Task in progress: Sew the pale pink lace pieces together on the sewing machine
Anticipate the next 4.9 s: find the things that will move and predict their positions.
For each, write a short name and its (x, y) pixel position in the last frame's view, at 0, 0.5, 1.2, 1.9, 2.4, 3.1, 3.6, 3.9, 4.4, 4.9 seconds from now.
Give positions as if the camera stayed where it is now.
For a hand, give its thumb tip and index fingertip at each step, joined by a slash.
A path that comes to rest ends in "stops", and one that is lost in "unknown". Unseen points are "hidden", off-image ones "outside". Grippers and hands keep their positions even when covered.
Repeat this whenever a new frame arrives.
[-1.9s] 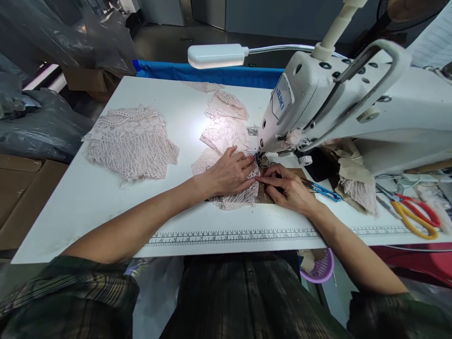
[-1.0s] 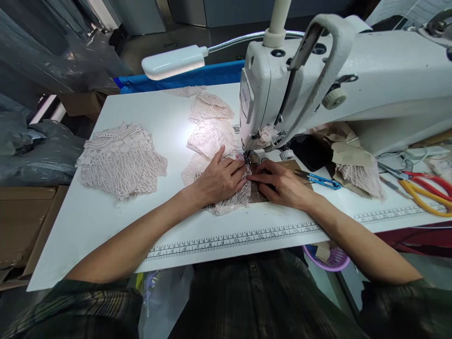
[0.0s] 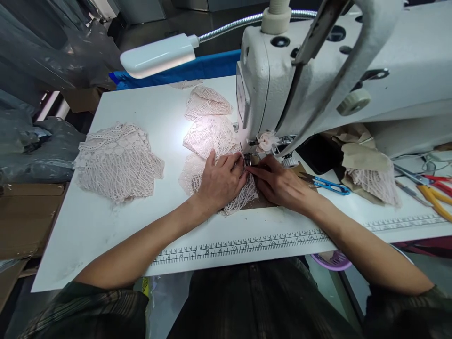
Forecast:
pale pink lace piece: (219, 183) (223, 182) (218, 175) (218, 177) (219, 178) (221, 180) (220, 176) (219, 176) (215, 174) (215, 171)
left hand: (246, 173)/(245, 161) (242, 195)/(243, 183) (242, 187)/(241, 181) (241, 190)/(245, 189) (244, 198)/(248, 196) (247, 200)/(249, 199) (247, 200)/(250, 198) (249, 206)/(251, 199) (251, 208)/(250, 195) (246, 190)/(250, 186)
right hand: (260, 178)/(246, 172) (272, 173)/(261, 173) (260, 195)/(246, 186) (262, 196)/(246, 190) (266, 203)/(248, 199) (268, 183)/(251, 176) (264, 186)/(248, 180) (263, 189)/(246, 185) (262, 187)/(247, 181) (261, 180)/(249, 169)

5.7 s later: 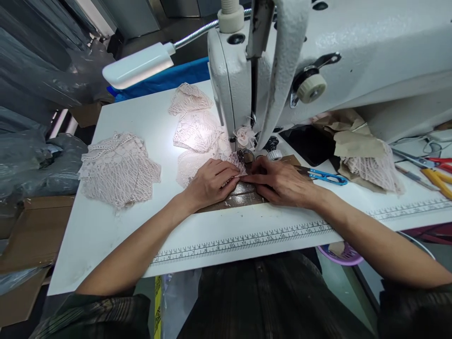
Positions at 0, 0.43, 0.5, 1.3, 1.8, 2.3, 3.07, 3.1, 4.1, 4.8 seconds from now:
pale pink lace piece: (210, 167) (211, 167) (212, 167) (211, 169) (207, 170) (205, 164) (201, 158) (202, 158) (205, 134) (211, 145)
left hand: (238, 179)/(240, 177) (236, 180)/(240, 178) (236, 180)/(240, 179) (239, 183)/(241, 182) (241, 191)/(243, 184) (238, 187)/(241, 174) (237, 186)/(240, 165) (237, 186)/(240, 164) (227, 156)/(237, 153) (121, 182)/(122, 188)
right hand: (257, 186)/(240, 180) (259, 187)/(243, 185) (259, 187)/(243, 185) (265, 173)/(248, 169) (258, 184)/(243, 180) (255, 179)/(242, 171) (257, 173)/(251, 165) (258, 170)/(253, 165) (264, 164)/(260, 161) (263, 166)/(261, 160)

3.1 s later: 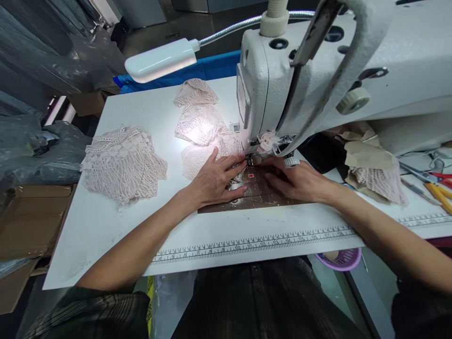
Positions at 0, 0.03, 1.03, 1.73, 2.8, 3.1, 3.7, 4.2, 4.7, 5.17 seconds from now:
pale pink lace piece: (212, 158) (212, 158) (217, 134) (221, 146) (221, 146) (221, 146) (219, 142) (222, 131) stops
pale pink lace piece: hidden hidden hidden (112, 177) (193, 203) (220, 248) (230, 206) (230, 208) (230, 208) (226, 207)
pale pink lace piece: (198, 124) (198, 124) (198, 124) (198, 124) (198, 124) (198, 124) (199, 118) (218, 101) stops
stack of pale pink lace pieces: (124, 164) (124, 164) (124, 164) (124, 164) (124, 164) (124, 164) (124, 164) (124, 164) (130, 169) (143, 156)
left hand: (246, 188)/(249, 167) (245, 188)/(249, 167) (237, 158)/(246, 155) (128, 177)/(129, 183) (195, 181)/(193, 174) (219, 221)/(226, 211) (227, 132)/(220, 122) (223, 106)/(220, 92) (118, 158)/(100, 149) (147, 143)/(119, 126)
right hand: (266, 177)/(260, 168) (268, 174)/(262, 169) (273, 168)/(268, 165) (271, 170)/(268, 163) (254, 197)/(247, 190) (229, 250)/(241, 243) (251, 182)/(255, 186) (256, 181)/(257, 190) (254, 187)/(254, 188) (257, 196)/(257, 190)

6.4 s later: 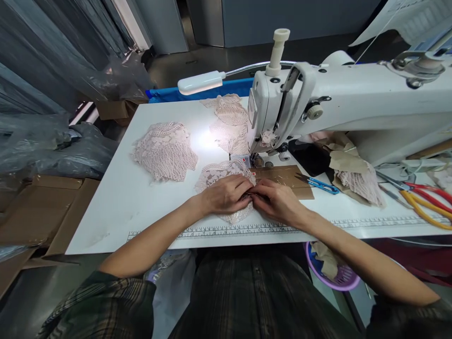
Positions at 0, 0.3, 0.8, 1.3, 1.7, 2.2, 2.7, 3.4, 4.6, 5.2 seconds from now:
left hand: (251, 198)/(255, 190) (248, 190)/(253, 188) (251, 193)/(253, 191) (251, 191)/(255, 189) (251, 191)/(254, 189) (249, 186)/(252, 178) (247, 186)/(250, 174) (249, 184)/(250, 171) (248, 182)/(251, 170) (249, 179)/(252, 168)
right hand: (255, 196)/(248, 195) (263, 175)/(254, 173) (261, 179)/(250, 171) (262, 179)/(251, 170) (267, 182)/(251, 177) (263, 187)/(250, 183) (263, 186)/(251, 183) (263, 187)/(250, 183) (261, 184)/(249, 179) (261, 182)/(250, 178)

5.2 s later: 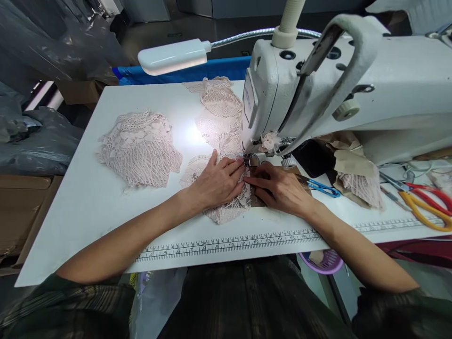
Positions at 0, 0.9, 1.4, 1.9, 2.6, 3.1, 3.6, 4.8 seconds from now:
pale pink lace piece: (217, 188) (221, 180) (220, 179) (218, 176) (219, 175) (219, 175) (217, 172) (220, 167)
left hand: (244, 184)/(246, 170) (241, 182)/(242, 169) (245, 188)/(243, 189) (248, 189)/(246, 191) (246, 192)/(245, 192) (243, 205)/(247, 197) (244, 205)/(247, 196) (249, 184)/(248, 184)
right hand: (257, 187)/(245, 181) (271, 171)/(265, 167) (268, 174)/(257, 163) (259, 181)/(247, 170) (261, 182)/(247, 173) (261, 182)/(246, 174) (259, 185)/(246, 178) (273, 170)/(264, 164)

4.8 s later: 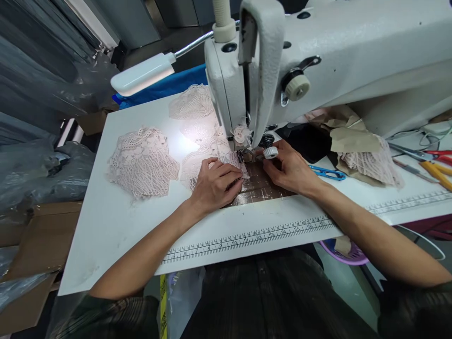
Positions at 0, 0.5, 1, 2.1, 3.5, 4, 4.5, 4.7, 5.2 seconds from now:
pale pink lace piece: (212, 169) (215, 169) (214, 170) (207, 161) (204, 154) (203, 143) (201, 148) stops
left hand: (243, 181)/(243, 181) (242, 179)/(244, 181) (244, 187)/(246, 183) (241, 185)/(242, 173) (238, 179)/(239, 160) (229, 162)/(232, 152) (165, 187)/(162, 183) (164, 185)/(161, 186) (159, 181)/(153, 181)
right hand: (265, 163)/(256, 158) (263, 166)/(250, 162) (258, 176)/(243, 170) (253, 174)/(243, 164) (260, 163)/(264, 165) (266, 163)/(260, 165) (262, 173)/(256, 163) stops

